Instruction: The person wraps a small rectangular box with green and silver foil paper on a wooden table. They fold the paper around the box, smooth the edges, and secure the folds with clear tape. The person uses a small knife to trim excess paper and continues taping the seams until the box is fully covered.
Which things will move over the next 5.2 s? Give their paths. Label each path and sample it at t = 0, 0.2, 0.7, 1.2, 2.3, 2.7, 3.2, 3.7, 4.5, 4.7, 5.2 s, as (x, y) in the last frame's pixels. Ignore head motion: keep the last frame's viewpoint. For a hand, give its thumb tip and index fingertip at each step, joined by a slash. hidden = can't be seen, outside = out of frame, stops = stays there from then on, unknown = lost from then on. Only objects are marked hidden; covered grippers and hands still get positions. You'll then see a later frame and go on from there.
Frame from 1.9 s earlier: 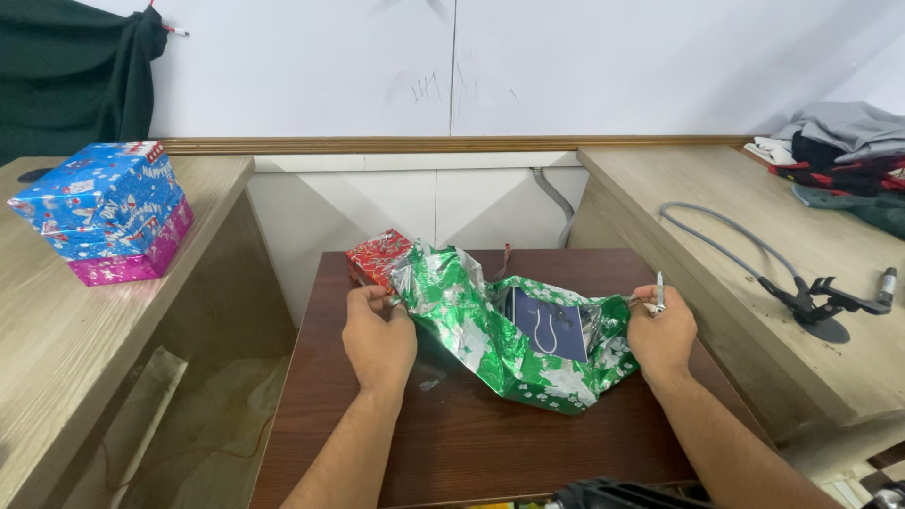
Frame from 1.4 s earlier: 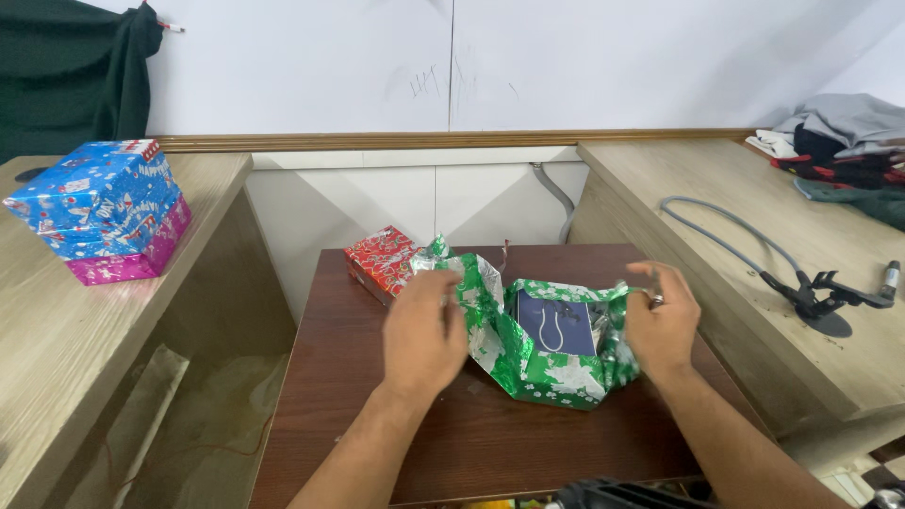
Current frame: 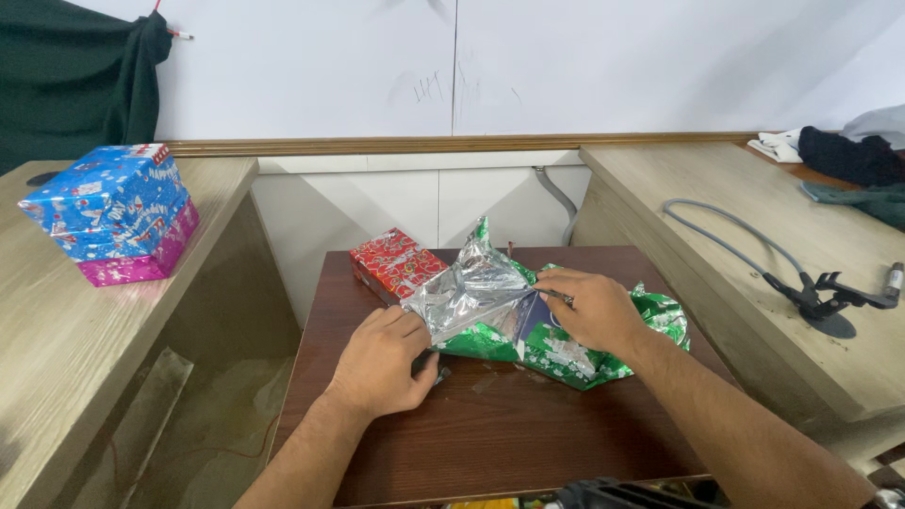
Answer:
green and silver foil wrapping paper: (523, 322) (522, 321) (507, 306) stops
small knife with dark handle: (559, 296) (562, 297) (606, 310) (599, 329) (593, 329) (586, 332) (582, 334) (580, 330) (593, 326) (587, 323) (583, 326)
left hand: (433, 358)/(423, 351) (462, 362)/(435, 337) (530, 370)/(532, 312) (530, 369)/(535, 329) (529, 368)/(522, 309) (529, 367)/(521, 308) (531, 340)/(520, 310) (529, 341)/(515, 313) stops
right hand: (546, 298)/(536, 283) (550, 300)/(539, 286) (586, 314)/(593, 316) (592, 332)/(596, 333) (569, 336)/(566, 327) (565, 336)/(562, 329) (566, 334)/(566, 331) (562, 329)/(568, 327) (576, 336)/(574, 331) (570, 335)/(567, 330) (563, 330)/(563, 324)

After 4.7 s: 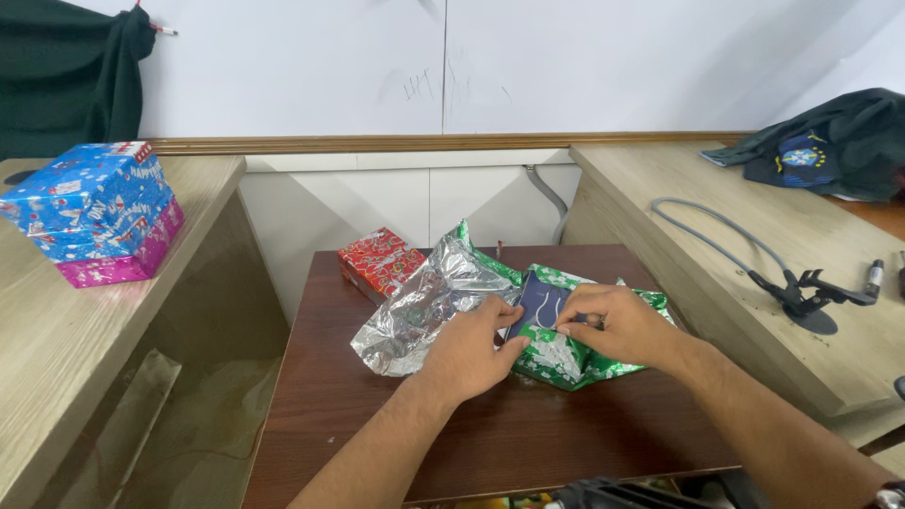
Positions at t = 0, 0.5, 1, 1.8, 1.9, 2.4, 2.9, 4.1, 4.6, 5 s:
small knife with dark handle: (581, 321) (577, 325) (572, 325) (587, 320) (582, 320) (575, 316) (574, 319) (579, 302) stops
left hand: (522, 344)/(503, 317) (524, 342)/(505, 314) (525, 340)/(505, 314) (523, 342)/(504, 315) (524, 344)/(504, 316) (529, 337)/(515, 303) (533, 328)/(529, 325) (523, 324)/(526, 325) (509, 320)/(508, 315) (500, 322)/(495, 316)
right hand: (564, 333)/(561, 329) (557, 329)/(557, 323) (558, 324)/(557, 323) (567, 333)/(571, 329) (560, 334)/(563, 329) (548, 327)/(549, 319) (549, 329)/(551, 321) (544, 339)/(563, 305) (541, 337)/(562, 300) (543, 325)/(563, 302)

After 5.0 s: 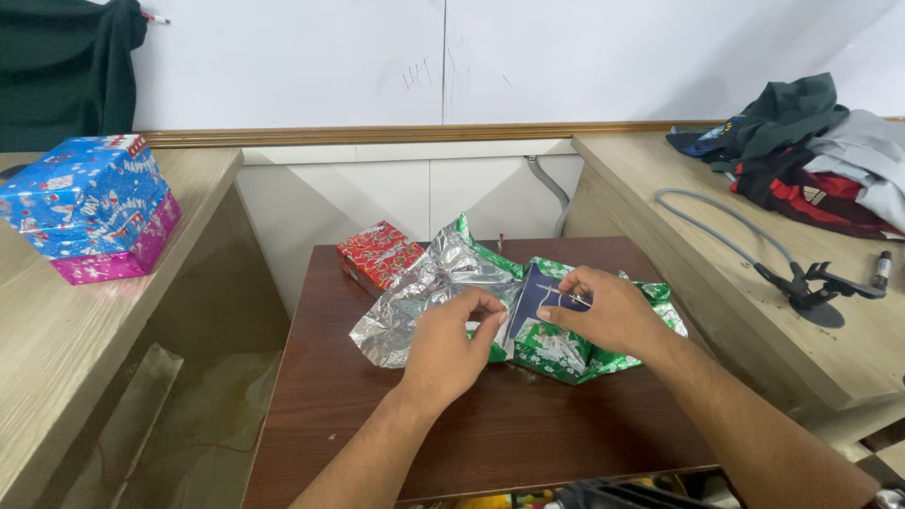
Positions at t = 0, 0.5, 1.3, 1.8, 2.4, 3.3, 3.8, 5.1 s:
left hand: (501, 315)/(496, 309) (521, 332)/(519, 328) (528, 290)/(523, 291) (539, 291)/(526, 299) (547, 299)/(533, 305) (532, 306)/(528, 287) (554, 320)/(555, 297) (548, 330)/(524, 288)
right hand: (544, 319)/(565, 295) (559, 293)/(541, 276) (553, 300)/(549, 280) (553, 304)/(557, 281) (555, 310)/(560, 293) (563, 310)/(550, 290) (560, 302)/(551, 287) (571, 306)/(559, 296)

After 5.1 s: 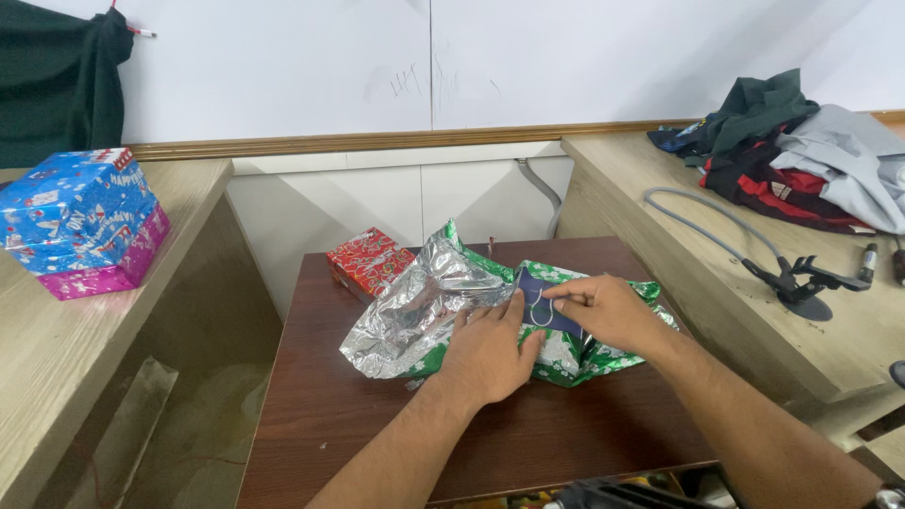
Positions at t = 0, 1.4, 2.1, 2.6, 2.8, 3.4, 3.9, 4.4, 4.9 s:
small dark blue box: (547, 307) (546, 305) (548, 306) (548, 305) (549, 304) (532, 289) (527, 280) (522, 278) (512, 274)
small knife with dark handle: (571, 298) (591, 294) (604, 310) (611, 283) (610, 288) (605, 301) (652, 279) (638, 297) (656, 291)
left hand: (538, 335)/(513, 293) (529, 327)/(511, 291) (529, 329)/(511, 290) (576, 369)/(518, 303) (573, 371)/(525, 305) (517, 340)/(500, 290) (533, 333)/(495, 288) (526, 327)/(493, 284) (506, 317)/(482, 278)
right hand: (560, 309)/(548, 300) (572, 291)/(571, 286) (595, 315)/(597, 304) (602, 286)/(600, 272) (599, 291)/(594, 279) (587, 309)/(586, 297) (616, 299)/(651, 288) (612, 299)/(627, 299) (640, 311)/(647, 294)

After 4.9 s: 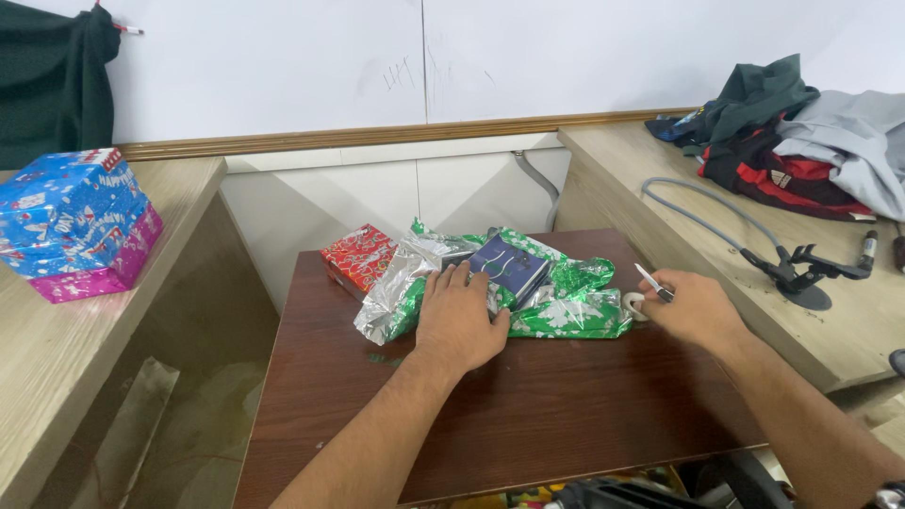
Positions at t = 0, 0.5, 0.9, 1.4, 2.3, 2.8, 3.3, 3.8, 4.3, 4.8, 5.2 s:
green and silver foil wrapping paper: (492, 288) (490, 288) (493, 286) (514, 308) (507, 308) (507, 302) stops
small knife with dark handle: (655, 284) (626, 296) (632, 284) (617, 332) (551, 293) (538, 305) (546, 299) (606, 300) (636, 300) (625, 316) (642, 317)
left hand: (502, 313)/(477, 274) (504, 315)/(479, 273) (503, 313)/(479, 273) (488, 309)/(482, 278) (429, 280)/(435, 263) (424, 263)/(436, 245) (490, 303)/(484, 273) (497, 334)/(484, 291) (493, 341)/(481, 288) (496, 325)/(470, 276) (496, 323)/(470, 279)
right hand: (639, 305)/(646, 288) (604, 317)/(609, 285) (605, 303)/(604, 266) (595, 360)/(569, 300) (527, 306)/(526, 279) (518, 316)/(517, 293) (523, 307)/(523, 281) (590, 284)/(594, 262) (609, 286)/(633, 259) (593, 308)/(611, 281) (612, 302)/(630, 281)

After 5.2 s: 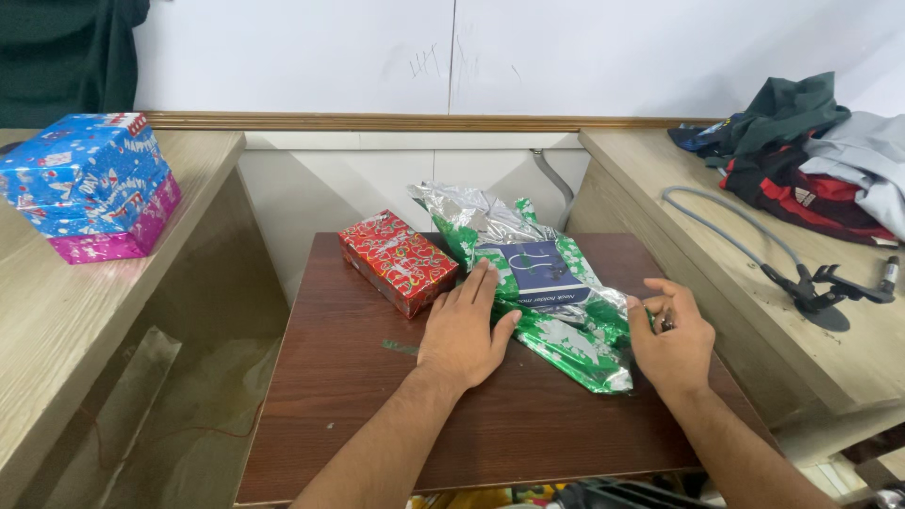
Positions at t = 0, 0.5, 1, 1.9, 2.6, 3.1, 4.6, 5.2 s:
green and silver foil wrapping paper: (523, 290) (526, 289) (523, 286) (523, 277) stops
small knife with dark handle: (660, 320) (607, 301) (552, 282) (541, 274) (542, 272) (542, 274) (536, 283) (539, 283)
left hand: (515, 314)/(491, 269) (511, 322)/(495, 265) (494, 328)/(488, 269) (506, 337)/(512, 323) (515, 352)/(532, 321) (527, 341)/(507, 330) (492, 305)/(469, 330) (470, 312)/(464, 299)
right hand: (631, 302)/(650, 283) (580, 302)/(582, 286) (535, 294)/(541, 275) (521, 282)/(531, 274) (524, 277)/(535, 273) (526, 279)/(539, 280) (521, 291)/(532, 277) (526, 291)/(531, 276)

